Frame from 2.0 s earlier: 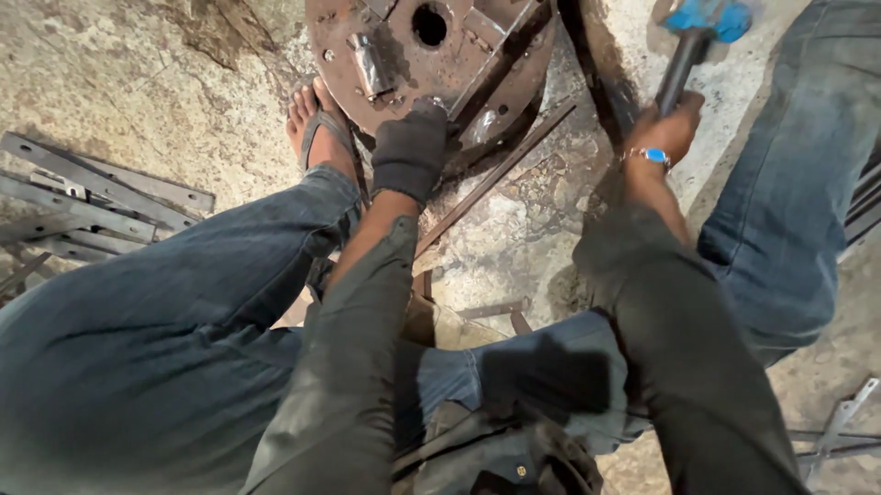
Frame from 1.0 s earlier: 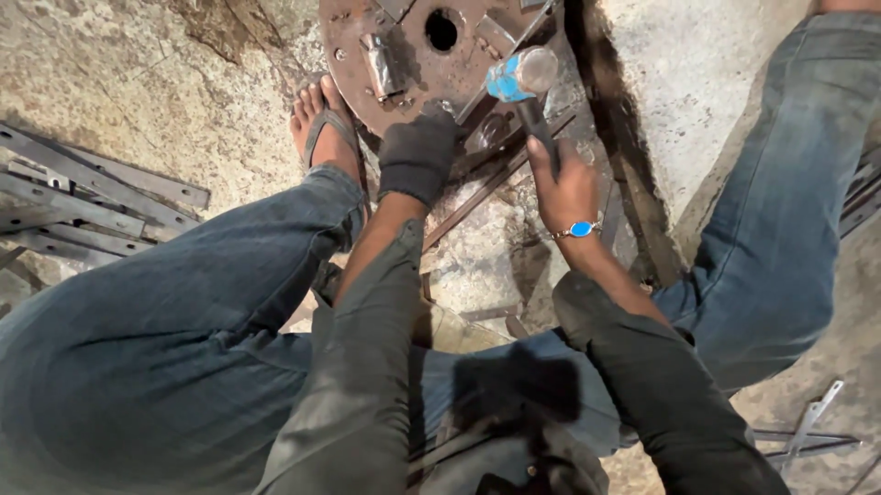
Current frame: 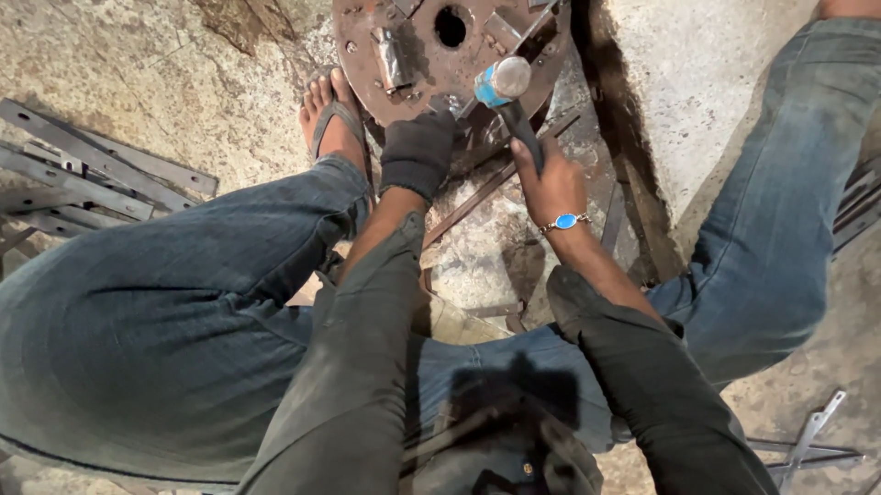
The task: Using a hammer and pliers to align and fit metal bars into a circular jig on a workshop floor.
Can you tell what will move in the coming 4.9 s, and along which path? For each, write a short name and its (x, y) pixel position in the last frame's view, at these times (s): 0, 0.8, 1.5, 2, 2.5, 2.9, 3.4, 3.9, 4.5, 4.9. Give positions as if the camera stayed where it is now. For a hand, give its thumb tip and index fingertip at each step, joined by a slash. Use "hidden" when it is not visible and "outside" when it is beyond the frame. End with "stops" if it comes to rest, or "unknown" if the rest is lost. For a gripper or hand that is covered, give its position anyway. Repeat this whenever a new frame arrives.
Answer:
blue-headed hammer: (512, 109) (509, 107) (504, 113) (502, 112) (496, 117) (502, 113) (498, 113) (537, 94) (505, 126) (550, 102)
flat grey steel bar with holes: (509, 62) (509, 56) (496, 69) (487, 79) (480, 85) (478, 89) (474, 92) (474, 96) (457, 110) (481, 88)
left hand: (440, 131)/(439, 124) (438, 130)/(435, 122) (434, 136)/(431, 134) (429, 142)/(426, 144) (424, 148)/(420, 148) (345, 106)/(334, 72) (421, 147)/(418, 148) (421, 148)/(419, 147) (425, 144)/(421, 145) (418, 139)/(420, 127)
right hand: (516, 143)/(533, 156) (513, 140)/(530, 153) (511, 145)/(528, 160) (508, 147)/(529, 158) (504, 149)/(524, 160) (507, 147)/(528, 159) (505, 145)/(526, 160) (537, 138)/(549, 139) (512, 165)/(537, 163) (546, 146)/(562, 163)

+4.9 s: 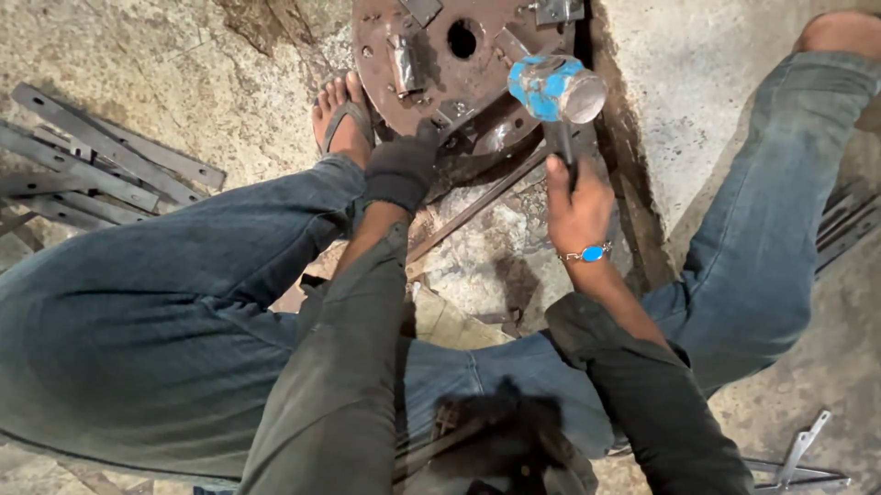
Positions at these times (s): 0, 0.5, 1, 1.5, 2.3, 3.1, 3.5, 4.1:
blue-headed hammer: (557, 118) (535, 123) (515, 133) (516, 134) (632, 91) (616, 145) stops
flat grey steel bar with holes: (490, 99) (485, 105) (480, 126) (475, 113) (503, 6) (651, 129) (747, 172) (673, 150)
long rusty metal bar: (493, 194) (493, 194) (493, 194) (493, 194) (493, 194) hidden hidden (677, 133)
left hand: (424, 144)/(427, 132) (426, 145)/(428, 138) (431, 149)/(433, 142) (428, 154)/(428, 147) (456, 90)/(439, 81) unknown
right hand: (550, 160)/(564, 178) (533, 161)/(545, 180) (517, 167)/(533, 182) (519, 175)/(543, 173) (608, 119)/(615, 145) (650, 127)/(645, 138) (746, 174)/(755, 172) (677, 149)/(674, 153)

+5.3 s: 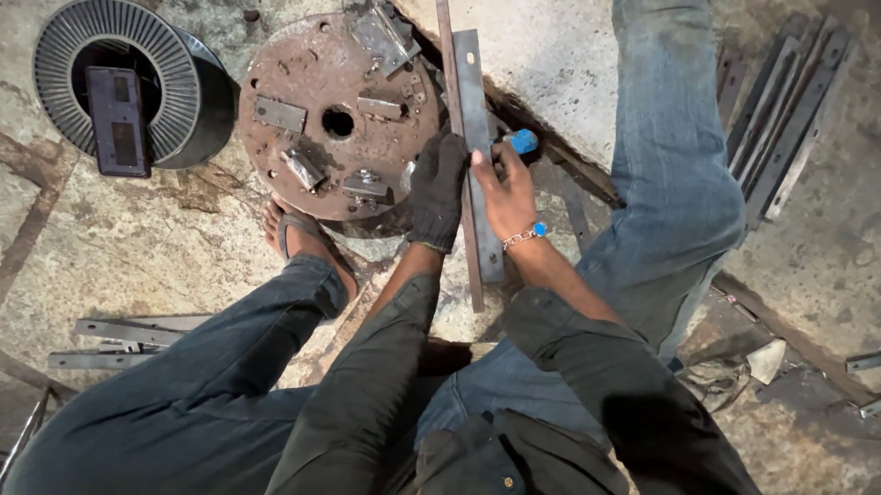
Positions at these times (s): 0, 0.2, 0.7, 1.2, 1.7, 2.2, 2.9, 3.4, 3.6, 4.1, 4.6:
long rusty metal bar: (461, 154) (462, 156) (463, 167) (463, 166) (461, 165) (453, 164) (457, 166) (460, 170) stops
right hand: (475, 155)/(482, 157) (476, 156)/(485, 156) (477, 158)/(485, 160) (477, 157)/(484, 169) (481, 158)/(486, 158) (484, 157)/(485, 148) (470, 167)/(486, 139) stops

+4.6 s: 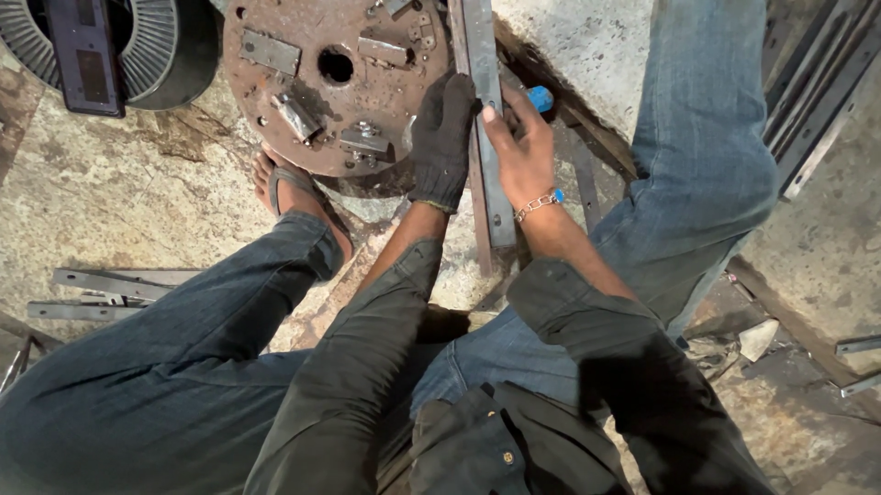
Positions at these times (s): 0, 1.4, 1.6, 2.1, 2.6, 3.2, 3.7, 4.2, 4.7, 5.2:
flat grey steel bar with holes: (489, 104) (491, 102) (492, 102) (493, 102) (494, 102) (528, 89) (490, 103) stops
right hand: (484, 112)/(494, 85) (486, 110)/(496, 81) (486, 112)/(495, 81) (489, 111)/(498, 81) (490, 112)/(502, 79) (542, 94)/(529, 69) (485, 111)/(506, 70) stops

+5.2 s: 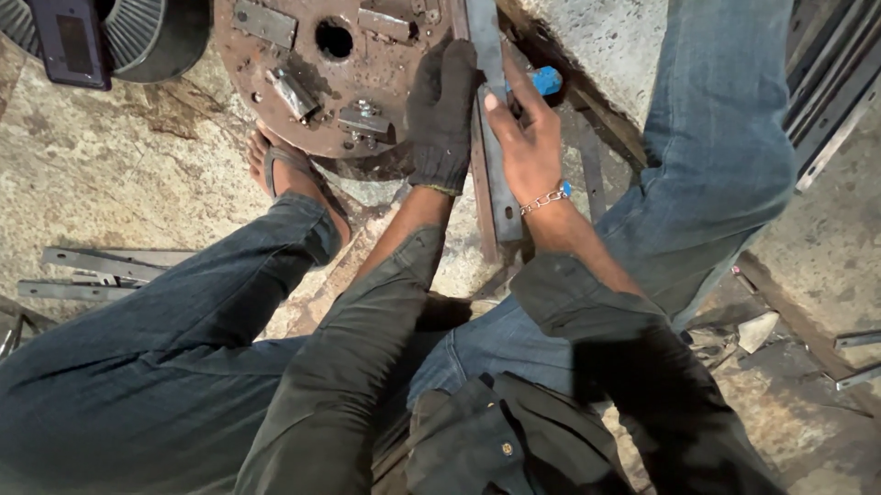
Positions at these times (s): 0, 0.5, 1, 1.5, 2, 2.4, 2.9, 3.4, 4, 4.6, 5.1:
flat grey steel bar with holes: (494, 89) (493, 90) (493, 89) (516, 73) (502, 83) (492, 85) (496, 83) stops
long rusty metal bar: (475, 110) (474, 110) (473, 109) (458, 104) (471, 106) (473, 108) (477, 105) stops
left hand: (460, 57)/(462, 41) (463, 58)/(461, 38) (459, 55)/(460, 39) (436, 49)/(443, 34) (451, 48)/(460, 32) (454, 47)/(461, 29) (459, 49)/(466, 30) (461, 51)/(466, 29) (465, 56)/(464, 30) (467, 55)/(470, 33) (471, 54)/(473, 38)
right hand: (488, 102)/(506, 54) (487, 101)/(508, 52) (485, 100)/(507, 50) (524, 85)/(510, 76) (495, 96)/(507, 56) (485, 96)/(502, 49) (488, 94)/(505, 46) (490, 95)/(509, 48) stops

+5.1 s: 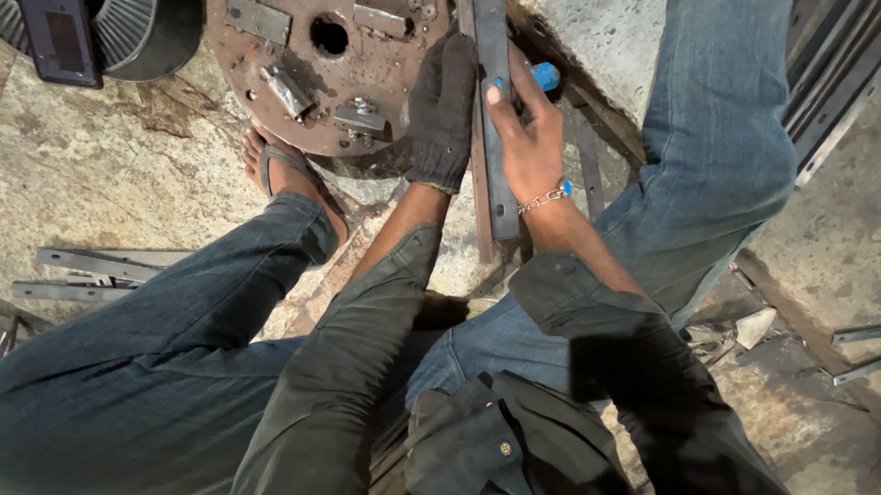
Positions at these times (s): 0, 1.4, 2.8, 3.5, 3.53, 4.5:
flat grey steel bar with holes: (494, 83) (498, 80) (497, 82) (494, 85) (495, 86) (409, 83)
long rusty metal bar: (476, 106) (479, 109) (479, 108) (471, 123) (471, 131) (471, 131)
left hand: (464, 54)/(466, 38) (464, 57)/(471, 41) (462, 56)/(467, 37) (462, 73)/(461, 60) (463, 80)/(459, 68) (403, 169)/(383, 143)
right hand: (489, 94)/(505, 44) (492, 90)/(506, 41) (491, 92)/(506, 45) (490, 100)/(504, 65) (491, 101)/(502, 70) (403, 108)/(425, 87)

